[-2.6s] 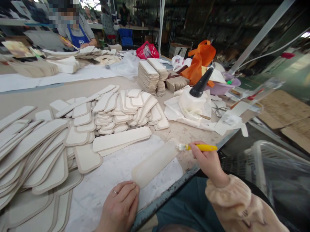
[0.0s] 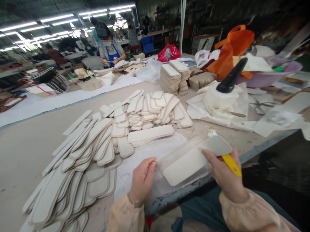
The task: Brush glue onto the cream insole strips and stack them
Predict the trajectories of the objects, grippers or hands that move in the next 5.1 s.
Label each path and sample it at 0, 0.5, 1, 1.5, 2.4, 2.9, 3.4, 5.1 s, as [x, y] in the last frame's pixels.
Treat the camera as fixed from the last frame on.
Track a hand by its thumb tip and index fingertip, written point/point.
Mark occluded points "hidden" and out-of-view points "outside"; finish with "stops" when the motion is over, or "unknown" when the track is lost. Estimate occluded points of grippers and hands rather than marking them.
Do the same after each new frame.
yellow glue brush: hidden [211, 152] [209, 153] [220, 143] [212, 142] [188, 159] [203, 150] [290, 189]
beige insole strip: [178, 153] [178, 153] [178, 153] [178, 153] [178, 153] [178, 153] [178, 153] [188, 158]
cream insole strip: hidden [186, 153] [185, 154] [183, 154] [180, 156] [181, 155] [181, 155] [189, 156]
left hand: [155, 166]/[158, 161] [154, 175]/[159, 169] [157, 177]/[164, 170] [157, 175]/[165, 170] [156, 173]/[163, 170] unknown

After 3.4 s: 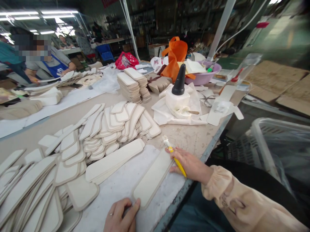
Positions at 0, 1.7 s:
yellow glue brush: [175, 159] [243, 176]
beige insole strip: [154, 178] [163, 176]
cream insole strip: [154, 177] [162, 173]
right hand: [171, 171]/[171, 162] [234, 179]/[235, 176]

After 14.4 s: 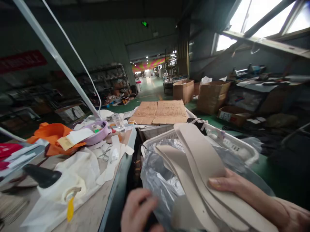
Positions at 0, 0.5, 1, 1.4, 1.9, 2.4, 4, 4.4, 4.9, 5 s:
bunch of beige insole strips: [203, 180] [172, 163] outside hidden hidden outside outside hidden hidden hidden
left hand: [158, 209]/[162, 199] [154, 185]/[156, 176] unknown
right hand: [208, 180]/[194, 172] [168, 166]/[168, 160] unknown

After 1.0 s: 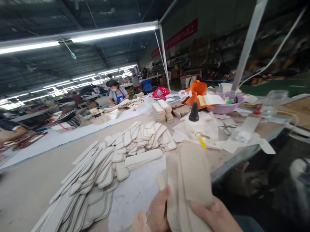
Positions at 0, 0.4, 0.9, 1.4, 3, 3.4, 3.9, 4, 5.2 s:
bunch of beige insole strips: [188, 188] [158, 191] [159, 187] [163, 187] [157, 181] [148, 182] [148, 178] [148, 178] [142, 173]
small bunch of beige insole strips: hidden hidden hidden hidden [156, 161] [153, 160] [148, 157] stops
left hand: [167, 183]/[183, 185] [152, 177]/[156, 175] [156, 160]/[162, 168] [163, 166]/[165, 167] [146, 167]/[151, 165] [143, 166]/[146, 165] [141, 164]/[146, 161] [141, 164]/[146, 161] [135, 167]/[142, 156]
right hand: [185, 201]/[180, 193] [156, 186]/[158, 179] [164, 179]/[166, 175] [169, 175]/[167, 172] [171, 165]/[169, 161] unknown

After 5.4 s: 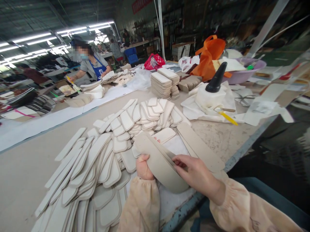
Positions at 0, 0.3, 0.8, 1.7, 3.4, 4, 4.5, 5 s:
bunch of beige insole strips: [162, 164] [163, 162] [165, 160] [163, 166] [170, 170] [171, 170] [171, 171] [174, 172]
small bunch of beige insole strips: [201, 149] [201, 149] [201, 149] [201, 149] [202, 151] [194, 156] [207, 156] hidden
left hand: [149, 156]/[152, 141] [150, 155]/[152, 142] [144, 146]/[154, 141] [148, 156]/[150, 141] [161, 150]/[165, 146] [163, 151]/[166, 147] [164, 152]/[166, 147] [165, 152]/[165, 147]
right hand: [175, 166]/[172, 165] [179, 155]/[179, 158] [168, 177]/[164, 174] [169, 166]/[166, 174] [200, 141]/[204, 131] [193, 153]/[198, 145] [206, 151]/[200, 145] [172, 171]/[176, 147]

